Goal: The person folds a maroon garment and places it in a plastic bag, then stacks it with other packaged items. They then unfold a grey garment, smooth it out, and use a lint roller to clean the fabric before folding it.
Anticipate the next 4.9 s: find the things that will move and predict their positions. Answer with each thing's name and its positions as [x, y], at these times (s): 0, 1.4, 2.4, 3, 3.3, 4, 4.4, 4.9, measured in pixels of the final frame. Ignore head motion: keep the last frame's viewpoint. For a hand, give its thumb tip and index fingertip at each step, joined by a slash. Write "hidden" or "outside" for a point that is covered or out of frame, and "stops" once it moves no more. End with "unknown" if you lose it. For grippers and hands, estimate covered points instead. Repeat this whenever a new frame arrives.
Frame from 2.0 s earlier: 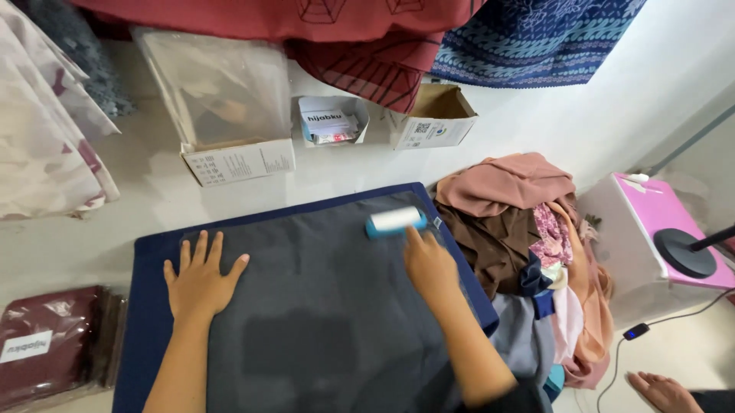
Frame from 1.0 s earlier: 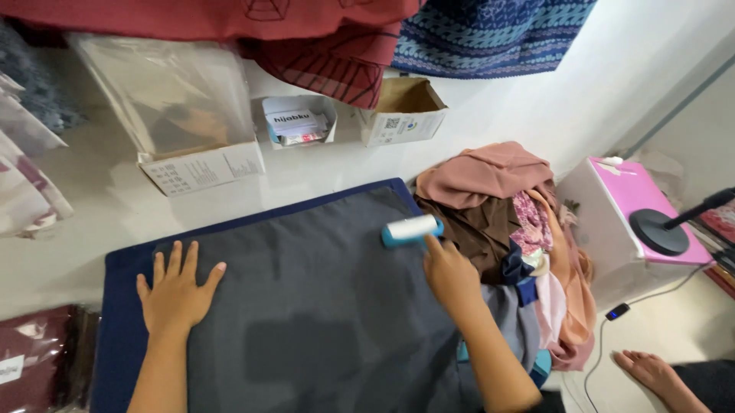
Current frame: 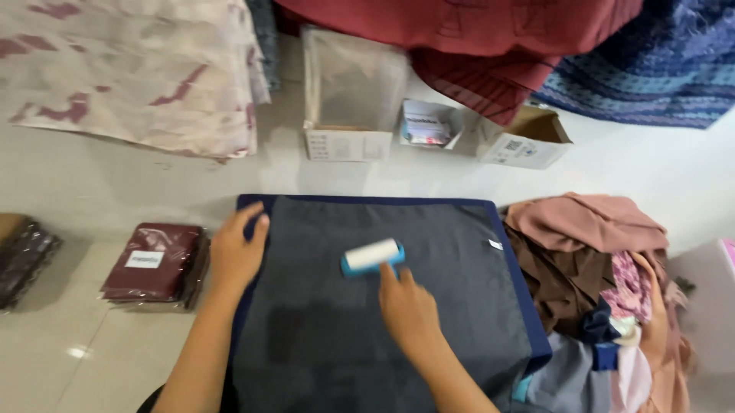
blue and white lint roller: [373, 258] [273, 213] [282, 310] [484, 315] [487, 309] [477, 306] [471, 303] [409, 300]
left hand: [266, 223]/[260, 209] [260, 324]/[250, 300] [265, 304]/[256, 275] [270, 225]/[260, 205] [269, 215]/[256, 200] [245, 209]/[216, 203] [245, 202]/[215, 195] [292, 263]/[280, 240]
right hand: [385, 286]/[386, 266] [289, 236]/[288, 214] [341, 304]/[306, 294] [541, 329]/[514, 313] [540, 321]/[520, 312] [533, 323]/[509, 304] [528, 321]/[501, 301] [466, 315]/[434, 295]

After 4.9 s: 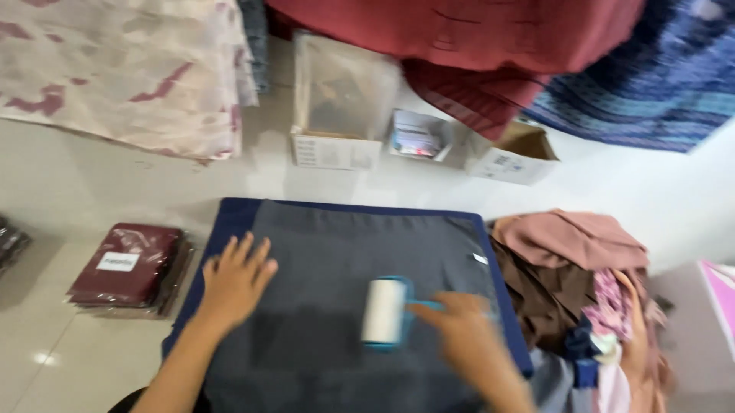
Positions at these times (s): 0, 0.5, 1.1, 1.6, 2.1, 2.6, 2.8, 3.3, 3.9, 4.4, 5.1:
blue and white lint roller: [388, 312] [461, 338] [435, 227] [495, 361] [462, 246] [477, 274] [500, 337] [371, 310] [427, 314] [532, 243] [538, 153]
left hand: [271, 268]/[261, 243] [285, 304]/[276, 271] [280, 305]/[272, 271] [282, 302]/[273, 270] [281, 301]/[272, 270] [282, 296]/[273, 267] [278, 296]/[268, 266] [244, 313]/[250, 289] [244, 315]/[248, 294] [245, 327]/[242, 304] [241, 309]/[237, 294]
right hand: [445, 330]/[414, 307] [515, 372]/[490, 340] [454, 262]/[453, 236] outside/[519, 375] [475, 282]/[478, 255] [493, 320]/[493, 287] [535, 393]/[523, 352] [424, 331]/[396, 317] [483, 333]/[449, 319] [599, 315]/[591, 282] [585, 163]/[593, 155]

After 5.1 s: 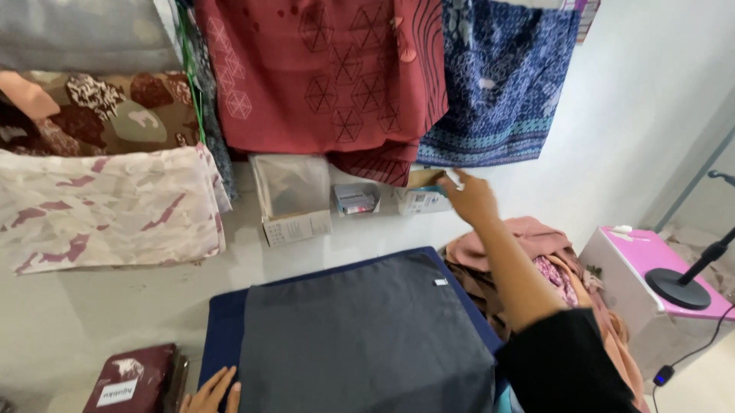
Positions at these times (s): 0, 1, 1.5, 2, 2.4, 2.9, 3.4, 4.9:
dark grey garment: [358, 342] [379, 406] [377, 409] [371, 382] [357, 335] [337, 326] [344, 327] [365, 357]
left hand: [237, 384]/[232, 372] outside outside [204, 374]/[205, 384] [221, 270]/[217, 274] [245, 275]/[239, 280] [274, 305]/[263, 294] outside
right hand: [446, 185]/[452, 179] [481, 377]/[489, 385] [481, 396]/[494, 405] [501, 309]/[496, 307] [447, 233]/[449, 236] [417, 249]/[422, 249] [399, 282]/[400, 266] [502, 361]/[498, 361]

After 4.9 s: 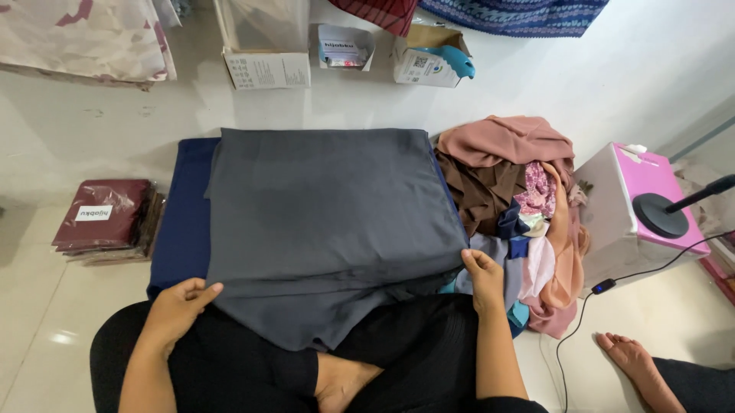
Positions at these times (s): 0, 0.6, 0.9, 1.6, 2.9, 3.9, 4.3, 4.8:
blue and white lint roller: [450, 56] [450, 56] [450, 56] [441, 29] [461, 242] [399, 192] [434, 197] [427, 130]
dark grey garment: [333, 229] [329, 223] [323, 223] [318, 213] [312, 196] stops
left hand: [218, 287]/[215, 301] [218, 290]/[209, 297] [207, 292]/[203, 306] [200, 287]/[198, 305] [197, 281]/[184, 285] [261, 237]/[238, 208] stops
right hand: [466, 254]/[463, 253] [465, 257]/[463, 260] [487, 227]/[485, 224] [470, 63]/[473, 39] [519, 275]/[483, 236] [407, 219]/[409, 193] [443, 222]/[446, 199] [435, 143]/[441, 136]

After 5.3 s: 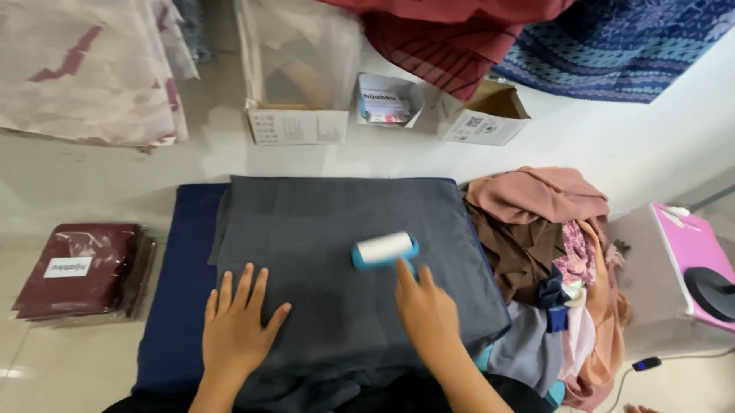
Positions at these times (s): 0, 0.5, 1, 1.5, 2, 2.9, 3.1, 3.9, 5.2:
blue and white lint roller: [386, 250] [368, 211] [371, 302] [303, 189] [364, 305] [327, 252] [437, 289] [364, 306] [478, 311]
left hand: [288, 310]/[260, 274] [289, 310]/[261, 277] [283, 304]/[254, 273] [277, 302]/[251, 274] [274, 301]/[250, 272] [253, 301]/[236, 281] [259, 309]/[234, 283] [262, 306]/[237, 281] [260, 314]/[236, 288]
right hand: [404, 288]/[402, 261] [378, 245]/[381, 223] [405, 343]/[398, 310] [311, 225]/[313, 203] [395, 351]/[386, 319] [376, 278]/[357, 254] [501, 316]/[467, 290] [424, 316]/[394, 296] [502, 370]/[500, 326]

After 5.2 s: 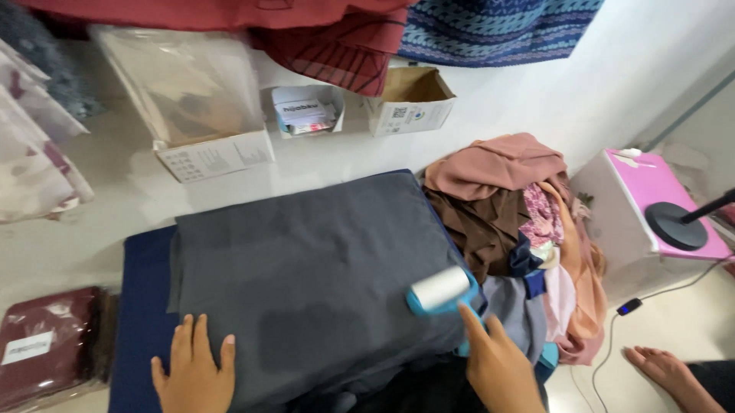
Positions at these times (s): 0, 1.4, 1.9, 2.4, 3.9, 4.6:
blue and white lint roller: [442, 291] [418, 76] [430, 94] stops
dark grey garment: [316, 287] [316, 287] [316, 287] [316, 287] [332, 315] [309, 283]
left hand: [228, 344]/[199, 324] [234, 330]/[205, 316] [179, 346]/[164, 333] outside outside [135, 216]/[132, 221]
right hand: [473, 344]/[462, 303] [463, 99]/[458, 74] [495, 195]/[489, 198] [502, 294]/[492, 307] [497, 312]/[499, 315] [417, 162]/[422, 162]

